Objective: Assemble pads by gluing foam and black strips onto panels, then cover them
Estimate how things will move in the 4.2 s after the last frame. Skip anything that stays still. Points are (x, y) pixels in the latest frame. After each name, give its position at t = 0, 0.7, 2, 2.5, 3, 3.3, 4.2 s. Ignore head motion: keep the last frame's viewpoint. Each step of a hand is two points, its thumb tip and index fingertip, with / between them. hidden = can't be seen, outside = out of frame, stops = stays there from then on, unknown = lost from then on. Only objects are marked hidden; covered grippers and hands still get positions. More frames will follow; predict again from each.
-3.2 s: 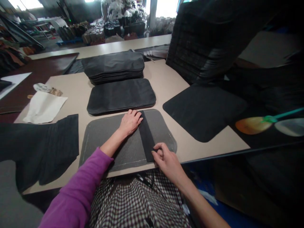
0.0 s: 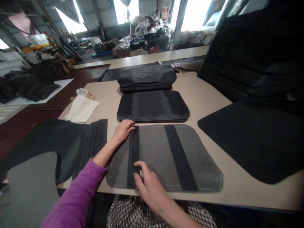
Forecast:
black fabric strip: (134, 156) (124, 164) (177, 165) (177, 165) (177, 165) (177, 165) hidden
black cover sheet with printed lettering: (254, 139) (254, 139) (254, 139) (261, 139) (285, 142) (239, 147) (191, 156)
left hand: (134, 127)/(135, 125) (134, 134)/(134, 130) (155, 135)/(154, 129) (240, 161)/(231, 155) (281, 160)/(253, 156) (241, 155)/(230, 152) (146, 140)/(139, 134)
right hand: (138, 173)/(134, 166) (133, 178)/(132, 180) (259, 175)/(244, 166) (279, 173)/(268, 174) (282, 182)/(268, 183) (290, 141)/(289, 134) (279, 157)/(262, 149)

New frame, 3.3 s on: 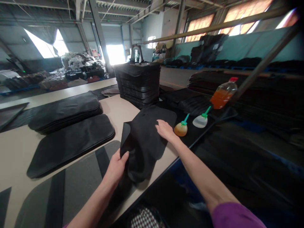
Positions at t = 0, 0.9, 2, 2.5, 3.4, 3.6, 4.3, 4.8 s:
black cover sheet with printed lettering: (145, 141) (111, 170) (87, 191) (85, 193) (88, 192) (85, 195) (83, 198) (81, 196)
left hand: (130, 152)/(131, 151) (49, 190)/(52, 184) outside outside outside outside outside (84, 199)/(80, 178)
right hand: (156, 126)/(156, 123) (143, 143)/(144, 139) (122, 163)/(119, 157) (122, 163)/(120, 158) (121, 164)/(121, 155) (121, 169)/(118, 165) (125, 167)/(118, 165) (130, 165)/(118, 164)

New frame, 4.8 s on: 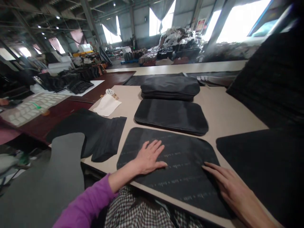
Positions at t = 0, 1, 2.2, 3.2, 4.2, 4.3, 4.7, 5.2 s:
left hand: (167, 165)/(165, 147) (144, 152)/(144, 138) (144, 152)/(144, 138) (144, 152)/(144, 138) (143, 144)/(142, 133) (152, 146)/(152, 134) (151, 142)/(150, 131) (153, 170)/(155, 153)
right hand: (222, 184)/(204, 168) (164, 176)/(173, 157) (216, 160)/(218, 161) (221, 159)/(222, 156) (195, 147)/(201, 139) (191, 145)/(195, 136) (188, 147)/(189, 137) (181, 170)/(185, 155)

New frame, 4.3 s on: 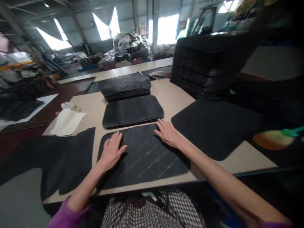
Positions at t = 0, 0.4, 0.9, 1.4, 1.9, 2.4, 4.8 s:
black cover sheet with printed lettering: (142, 154) (142, 154) (142, 154) (142, 154) (142, 154) (142, 154) (132, 112)
plain black rounded panel: (36, 158) (36, 158) (36, 158) (36, 158) (36, 158) (36, 158) (19, 167)
left hand: (124, 146)/(122, 135) (123, 143)/(121, 132) (130, 167)/(128, 151) (118, 171)/(116, 156) (126, 174)/(126, 158) (109, 138)/(107, 133) (62, 170)/(59, 160)
right hand: (154, 131)/(155, 123) (153, 134)/(152, 124) (151, 155)/(151, 141) (163, 158)/(159, 145) (156, 165)/(151, 152) (163, 127)/(164, 123) unknown

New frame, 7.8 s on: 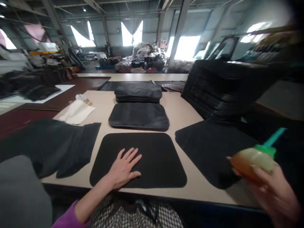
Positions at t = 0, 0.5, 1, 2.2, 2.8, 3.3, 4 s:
amber glue bottle with green nozzle: (252, 163) (121, 159) (105, 165) (170, 140) (200, 179) (199, 219) (111, 192)
left hand: (140, 174)/(142, 156) (142, 179)/(139, 157) (139, 175)/(141, 161) (140, 178)/(141, 160) (140, 177)/(142, 160) (132, 168)/(135, 154) (100, 159)/(105, 155)
right hand: (250, 166)/(254, 152) (120, 161)/(125, 147) (108, 170)/(102, 159) (171, 145)/(172, 134) (204, 189)/(204, 171) (195, 224)/(208, 209) (111, 199)/(113, 180)

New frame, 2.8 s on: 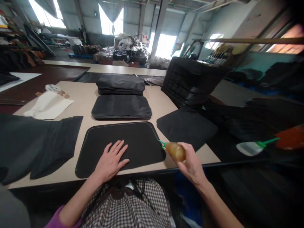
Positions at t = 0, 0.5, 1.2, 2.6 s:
amber glue bottle with green nozzle: (175, 151) (175, 179) (102, 175) (174, 134)
left hand: (128, 160)/(129, 146) (120, 153)/(123, 141) (87, 150)/(91, 147) (118, 152)/(119, 145)
right hand: (178, 158)/(178, 144) (172, 183)/(180, 170) (102, 181)/(103, 164) (172, 134)/(179, 130)

